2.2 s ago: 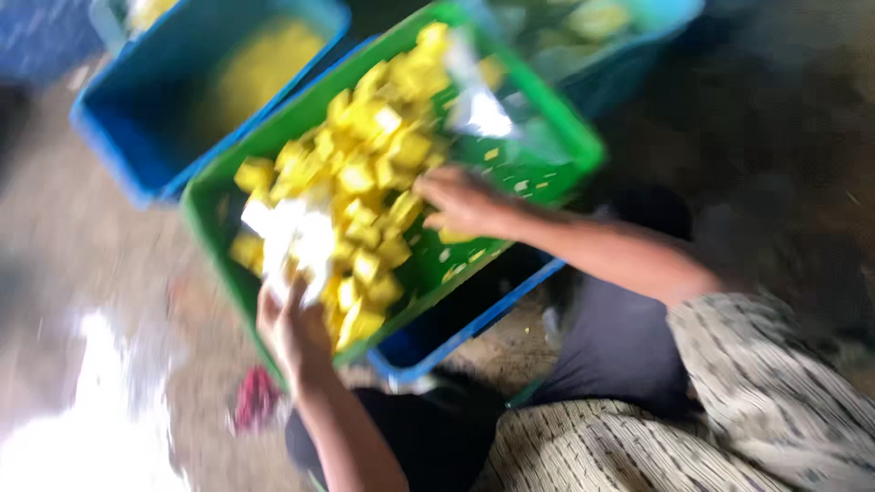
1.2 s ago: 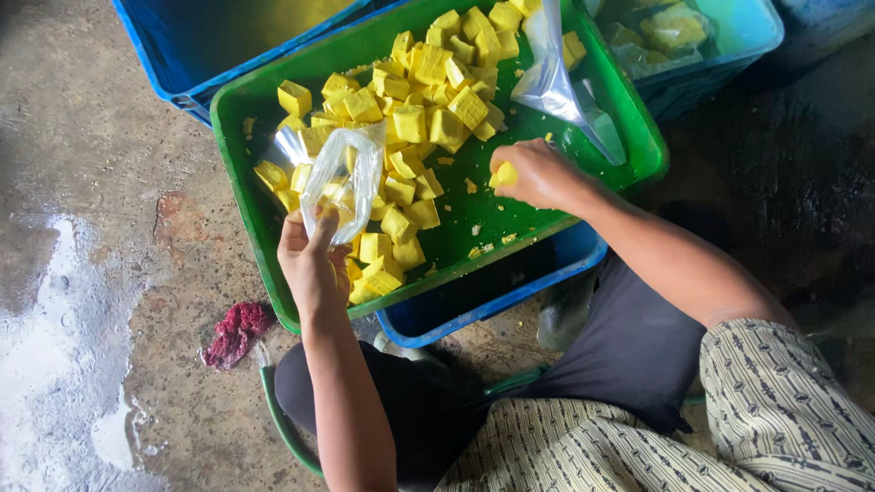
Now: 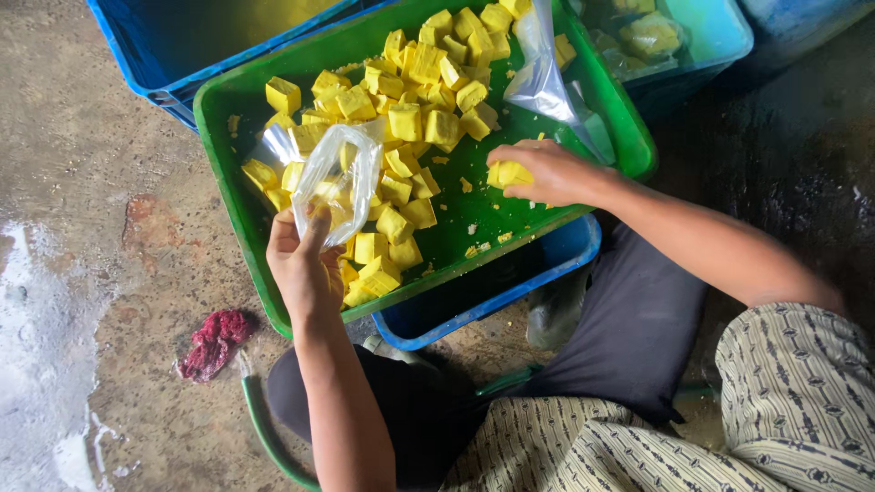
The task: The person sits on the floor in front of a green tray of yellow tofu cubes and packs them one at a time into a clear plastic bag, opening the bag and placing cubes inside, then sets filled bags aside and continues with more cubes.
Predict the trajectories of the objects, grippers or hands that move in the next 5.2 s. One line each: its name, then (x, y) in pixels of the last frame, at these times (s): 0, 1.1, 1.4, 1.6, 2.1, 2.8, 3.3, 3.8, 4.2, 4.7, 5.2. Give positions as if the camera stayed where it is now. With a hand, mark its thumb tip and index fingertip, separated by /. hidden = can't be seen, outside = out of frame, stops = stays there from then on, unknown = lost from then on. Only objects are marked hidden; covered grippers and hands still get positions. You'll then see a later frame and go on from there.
clear plastic bag: (338, 178) (471, 204) (494, 221) (474, 216) (484, 211) (476, 222) (480, 220) (500, 213) (504, 216) (516, 217) (515, 214)
handful of yellow tofu cubes: (510, 174) (524, 181) (543, 201) (476, 208) hidden hidden hidden hidden hidden hidden hidden
handful of yellow tofu cubes: hidden hidden hidden hidden hidden (501, 196) (494, 217) hidden hidden hidden hidden
handful of yellow tofu cubes: hidden hidden hidden hidden hidden (475, 126) (475, 126) (453, 122) (452, 124) (479, 151) (473, 152)
left hand: (319, 211)/(310, 203) (450, 231)/(434, 212) (479, 226)/(461, 216) (458, 212)/(455, 221) (485, 210)/(465, 201) (468, 225)/(458, 204) (484, 202)/(472, 172) (499, 221)/(483, 213) (498, 224)/(484, 215) (505, 223)/(500, 206) (506, 221)/(498, 205)
right hand: (504, 195)/(492, 167) (513, 200)/(509, 186) (555, 200)/(529, 193) (469, 230)/(480, 201) (499, 202)/(487, 204) (497, 205)/(488, 193) (489, 213)/(503, 186) (457, 127)/(474, 116) (450, 145)/(465, 122) (459, 109)/(462, 74) (472, 175)/(463, 142)

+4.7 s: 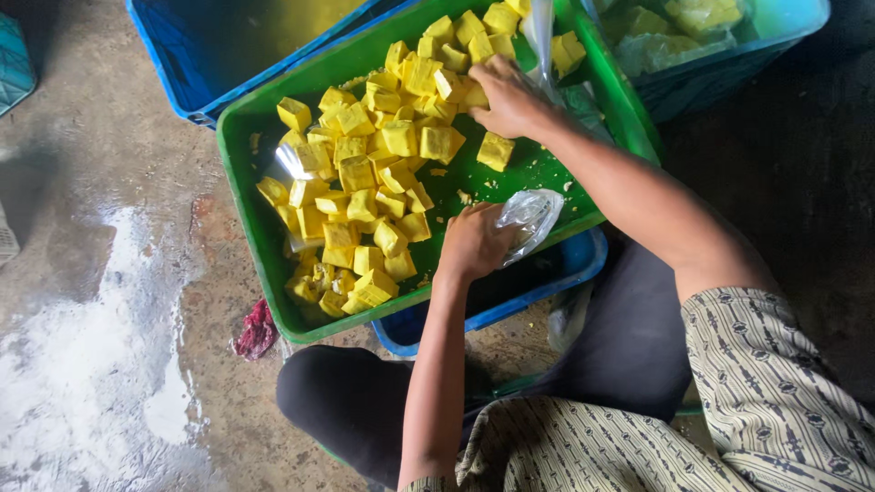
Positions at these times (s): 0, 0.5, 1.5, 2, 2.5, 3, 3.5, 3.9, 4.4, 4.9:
clear plastic bag: (526, 223) (525, 220) (507, 226) (489, 228) (522, 229) (510, 232) (508, 235) (499, 236) (523, 240) (522, 242)
handful of yellow tofu cubes: (495, 150) (489, 152) (542, 150) (490, 236) (520, 225) hidden hidden hidden hidden hidden
handful of yellow tofu cubes: (440, 142) (440, 142) (440, 142) (440, 142) (440, 142) (442, 139) (534, 212) (522, 230) (530, 231) hidden
left hand: (513, 229)/(510, 211) (515, 227)/(508, 210) (480, 229)/(481, 227) (469, 222)/(469, 212) (511, 249)/(503, 229) (508, 235)/(497, 218) (502, 233)/(494, 224) (488, 211)/(482, 186) (529, 236)/(514, 215) (516, 239)/(512, 209)
right hand: (474, 107)/(475, 71) (485, 176)/(475, 143) (540, 145)/(533, 133) (485, 255)/(486, 218) (459, 142)/(455, 116) (448, 162)/(449, 108) (561, 216)/(523, 198) (531, 225)/(508, 203) (542, 216)/(542, 208) (477, 96)/(503, 63)

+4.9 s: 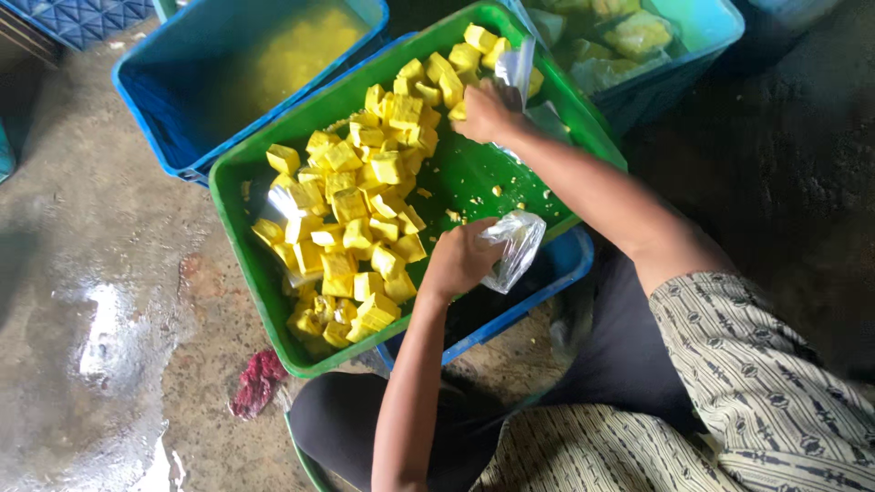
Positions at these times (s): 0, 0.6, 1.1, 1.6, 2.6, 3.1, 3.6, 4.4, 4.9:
clear plastic bag: (511, 249) (504, 239) (509, 212) (503, 189) (518, 204) (483, 221) (574, 39) outside outside
clear plastic bag: hidden hidden hidden hidden hidden hidden hidden (469, 205) (426, 226)
handful of yellow tofu cubes: (461, 109) (455, 97) (467, 114) (491, 213) (498, 210) hidden hidden hidden hidden
left hand: (505, 246)/(498, 220) (492, 250)/(483, 229) (464, 246)/(454, 212) (464, 218)/(452, 206) (499, 227)/(477, 197) (463, 196)/(469, 180) (495, 148)/(478, 150) (468, 218)/(436, 173) (422, 229)/(406, 212)
right hand: (450, 126)/(470, 96) (452, 100)/(443, 83) (466, 129)/(454, 116) (484, 229)/(473, 201) (510, 187)/(504, 167) (509, 185)/(482, 163) (599, 18)/(600, 8) (461, 177)/(473, 179) (445, 221)/(450, 221)

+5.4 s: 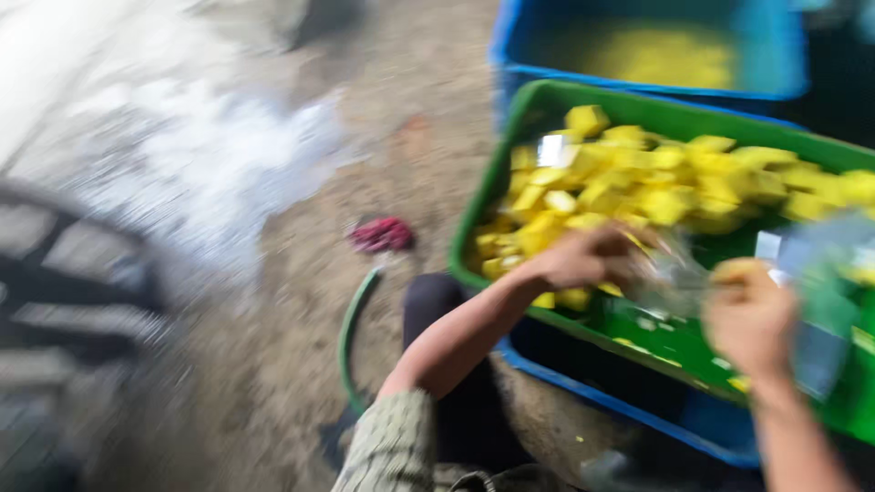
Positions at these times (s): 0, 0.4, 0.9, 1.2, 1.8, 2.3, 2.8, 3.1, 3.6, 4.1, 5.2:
clear plastic bag: (670, 276) (679, 267) (700, 289) (674, 291) (636, 256) (604, 240) (541, 170) (553, 173) (602, 209) (601, 215) (674, 351)
handful of yellow tofu cubes: hidden hidden hidden hidden hidden hidden hidden (709, 308) (703, 316) (685, 278) (693, 344)
left hand: (619, 266)/(642, 233) (646, 275)/(668, 240) (655, 293)/(686, 259) (635, 255)/(632, 220) (592, 246)/(597, 222) (562, 229)/(567, 211) (532, 201)/(529, 187) (543, 203)/(537, 189) (580, 224)/(577, 207) (579, 223)/(578, 208) (661, 335)/(646, 333)
right hand: (717, 275)/(726, 271) (689, 306)/(706, 254) (719, 270)/(742, 237) (714, 309)/(718, 261) (652, 280)/(680, 233) (650, 282)/(685, 290) (651, 319)/(681, 304) (627, 325)/(650, 302) (686, 322)/(703, 295) (667, 278)/(697, 265) (675, 344)/(682, 338)

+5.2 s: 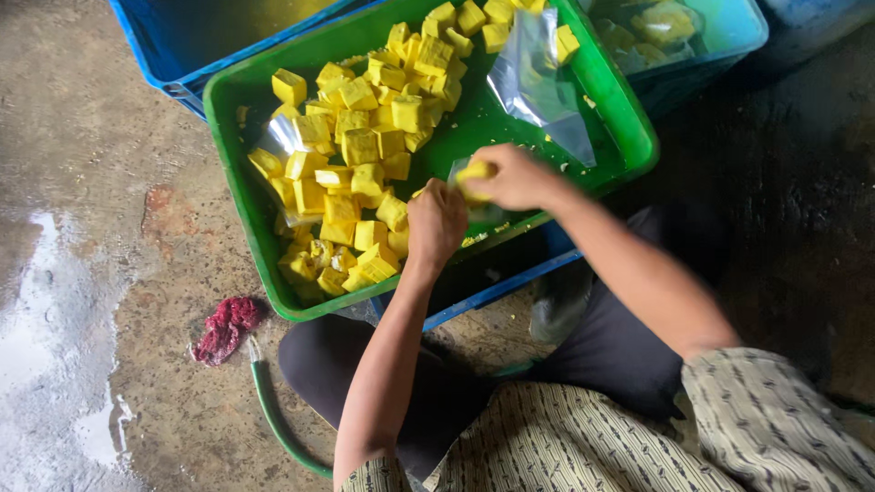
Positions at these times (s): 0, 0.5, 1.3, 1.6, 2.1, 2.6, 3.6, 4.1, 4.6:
clear plastic bag: (473, 194) (482, 197) (482, 203) (474, 211) (483, 217) (489, 217) (493, 212) stops
stack of flat plastic bags: (536, 82) (536, 82) (536, 82) (536, 82) (536, 82) (512, 103) (489, 119) stops
yellow tofu cube: hidden (424, 195) (500, 190) (487, 216) hidden hidden hidden hidden hidden
left hand: (456, 191)/(449, 199) (490, 205)/(480, 205) (481, 202)/(465, 176) (475, 195)/(445, 160) (487, 219)/(478, 213) (483, 228)/(470, 215) (478, 224)/(457, 218) stops
right hand: (467, 189)/(470, 180) (502, 186)/(484, 175) (502, 199)/(495, 184) (487, 216)/(489, 204) (497, 193)/(503, 188) (511, 152)/(521, 137) (478, 11)/(483, 5) (460, 29)/(494, 1) (464, 24)/outside

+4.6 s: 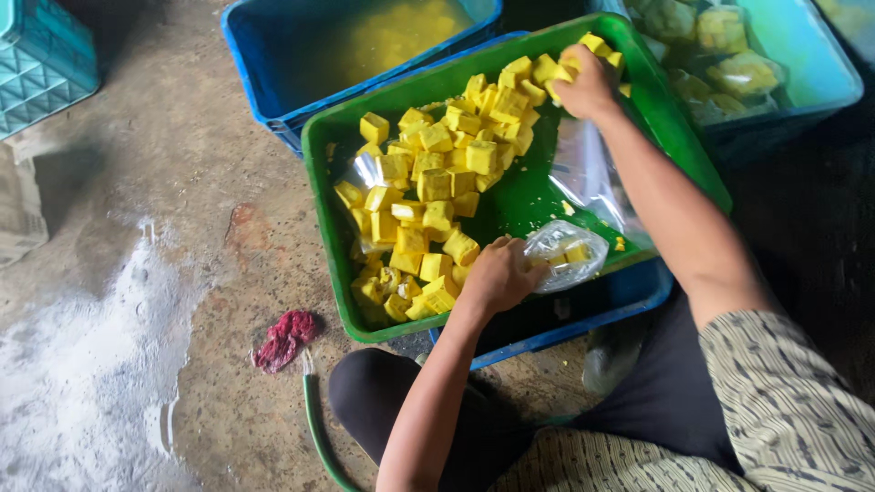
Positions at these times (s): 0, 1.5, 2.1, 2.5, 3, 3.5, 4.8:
clear plastic bag: (563, 256) (530, 223) (538, 221) (542, 210) (545, 202) (544, 201) (553, 243)
handful of yellow tofu cubes: (563, 79) (533, 229) (540, 223) hidden hidden hidden hidden
left hand: (547, 268)/(525, 258) (522, 230)/(512, 225) (533, 238)/(527, 217) (546, 227)/(520, 194) (543, 223)/(528, 191) (539, 220)/(526, 193) (543, 261)/(521, 259)
right hand: (543, 78)/(555, 49) (529, 242)/(533, 218) (537, 238)/(540, 213) (544, 241)/(545, 208) (545, 237)/(546, 206) (543, 237)/(543, 205) (525, 115)/(524, 72)

